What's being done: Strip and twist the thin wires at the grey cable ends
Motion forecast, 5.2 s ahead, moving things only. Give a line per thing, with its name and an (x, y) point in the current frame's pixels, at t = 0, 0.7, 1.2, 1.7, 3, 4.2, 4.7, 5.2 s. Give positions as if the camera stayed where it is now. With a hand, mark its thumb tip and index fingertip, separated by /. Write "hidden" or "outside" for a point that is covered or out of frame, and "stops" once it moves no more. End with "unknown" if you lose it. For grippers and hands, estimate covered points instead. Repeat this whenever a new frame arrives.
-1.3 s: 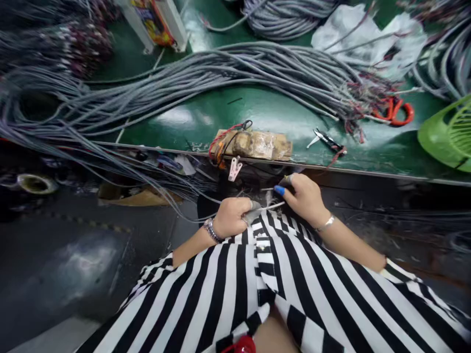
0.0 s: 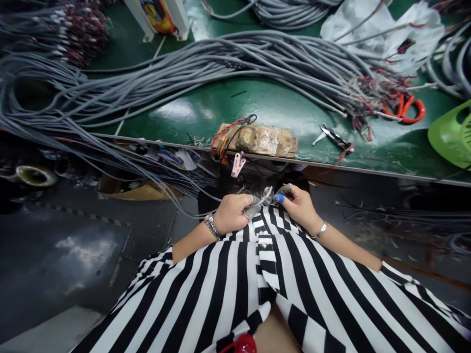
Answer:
left hand: (256, 208)/(253, 210) (259, 210)/(259, 210) (257, 208)/(258, 208) (258, 209)/(257, 210) (257, 205)/(257, 206) (256, 206)/(257, 205) (257, 206)/(258, 207) (265, 199)/(262, 200)
right hand: (277, 196)/(280, 199) (276, 196)/(279, 197) (281, 199)/(291, 203) (276, 196)/(280, 198) (275, 191)/(281, 196) (284, 196)/(289, 198) (282, 199)/(288, 199) (275, 198)/(281, 200)

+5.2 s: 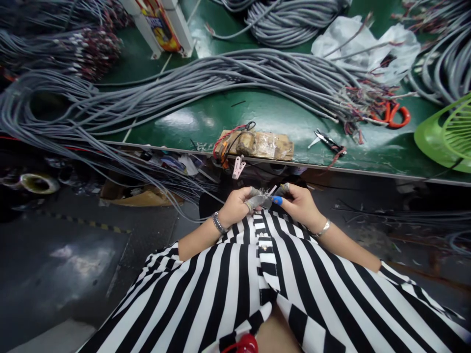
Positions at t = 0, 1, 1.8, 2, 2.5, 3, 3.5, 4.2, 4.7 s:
grey cable with thin wire ends: (263, 197) (263, 202) (263, 202) (262, 202) (255, 207) (260, 195) stops
left hand: (264, 199)/(262, 201) (259, 204)/(256, 207) (260, 193)/(256, 203) (260, 195)/(255, 203) (251, 182)/(252, 187) (256, 200)/(255, 192) (258, 204)/(258, 206) (255, 201)/(255, 204) (255, 201)/(257, 205)
right hand: (274, 199)/(279, 200) (275, 200)/(279, 203) (271, 221)/(275, 223) (280, 198)/(282, 198) (267, 216)/(279, 221) (276, 189)/(281, 203) (274, 193)/(281, 205) (280, 195)/(280, 192) (278, 195)/(282, 195)

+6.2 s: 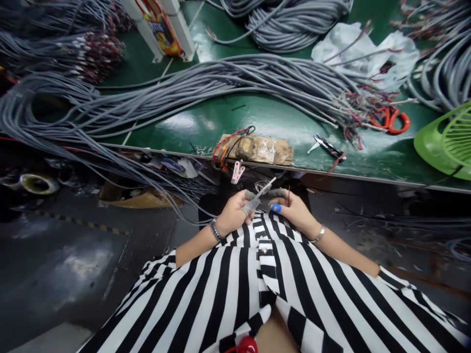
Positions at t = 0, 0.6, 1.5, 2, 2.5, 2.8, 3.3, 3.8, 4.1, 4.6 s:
grey cable with thin wire ends: (258, 195) (261, 195) (260, 190) (251, 188) (256, 195) (253, 202) (218, 229) (236, 208) (213, 208) (227, 212)
left hand: (260, 201)/(254, 203) (262, 199)/(256, 204) (263, 197)/(260, 195) (253, 182)/(251, 188) (259, 192)/(255, 193) (242, 196)/(243, 199) (166, 213)/(181, 216) (223, 221)/(235, 227) (215, 221)/(224, 215) (232, 211)/(232, 209)
right hand: (272, 205)/(273, 195) (268, 194)/(273, 181) (264, 208)/(269, 188) (266, 204)/(267, 191) (257, 200)/(263, 199) (259, 195)/(262, 199) (251, 202)/(257, 204) (261, 192)/(268, 198) (258, 215)/(261, 215) (241, 234)/(236, 235)

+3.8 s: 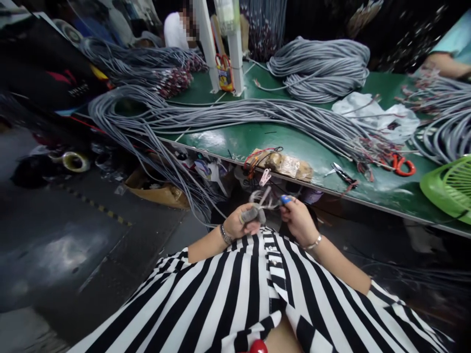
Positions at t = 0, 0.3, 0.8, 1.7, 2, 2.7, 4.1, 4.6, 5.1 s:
grey cable with thin wire ends: (261, 204) (245, 198) (253, 206) (258, 209) (260, 212) (262, 213) (255, 222) stops
left hand: (253, 208)/(259, 219) (247, 206)/(250, 208) (258, 205)/(255, 206) (251, 216)/(253, 217) (249, 219)/(252, 222) (250, 221)/(250, 226) (258, 229)/(254, 230) stops
right hand: (284, 196)/(287, 204) (280, 212)/(281, 215) (262, 226)/(258, 227) (281, 210)/(287, 214) (277, 211)/(287, 217) (276, 212)/(286, 218) (260, 218)/(258, 211) stops

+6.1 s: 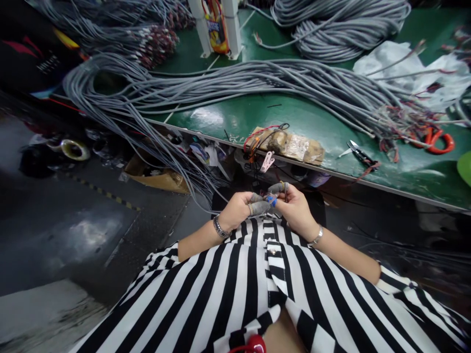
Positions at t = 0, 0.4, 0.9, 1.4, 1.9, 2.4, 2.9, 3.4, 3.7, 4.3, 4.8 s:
grey cable with thin wire ends: (262, 204) (264, 204) (262, 201) (257, 202) (266, 197) (259, 206) (271, 208) (261, 193) (260, 201) (259, 196) (253, 192)
left hand: (269, 207)/(267, 206) (268, 204)/(269, 203) (260, 198)/(260, 196) (247, 195)/(246, 187) (261, 196)/(263, 198) (250, 194)/(252, 191) (269, 218)/(266, 219) (256, 200)/(257, 201) (252, 208)/(257, 207) (255, 203)/(258, 203) (250, 194)/(251, 195)
right hand: (266, 198)/(272, 191) (268, 199)/(274, 192) (269, 197)/(273, 190) (278, 191)/(282, 186) (277, 192)/(281, 188) (276, 192)/(280, 188) (272, 192)/(276, 188) (292, 190)/(293, 186) (275, 199)/(274, 182) (274, 207)/(263, 201) (277, 219)/(271, 218)

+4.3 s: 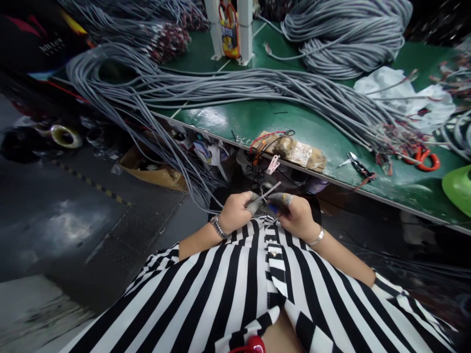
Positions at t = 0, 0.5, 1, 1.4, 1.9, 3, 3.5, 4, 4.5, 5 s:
grey cable with thin wire ends: (263, 197) (257, 193) (256, 201) (255, 199) (263, 177) (265, 189) (265, 194) (258, 195) (254, 193) (265, 177)
left hand: (258, 204)/(261, 204) (255, 195)/(254, 196) (258, 206)/(254, 213) (252, 201)/(254, 204) (261, 179)/(262, 177) (261, 193)/(263, 192) (260, 200)/(264, 199) (253, 199)/(257, 196) (250, 197)/(254, 194) (261, 181)/(265, 176)
right hand: (277, 209)/(267, 202) (279, 220)/(274, 219) (265, 204)/(257, 199) (293, 179)/(293, 186) (276, 160)/(272, 174) (289, 157)/(275, 171) (288, 161)/(277, 174) (270, 180)/(274, 193) (281, 170)/(285, 179) (281, 156)/(278, 170)

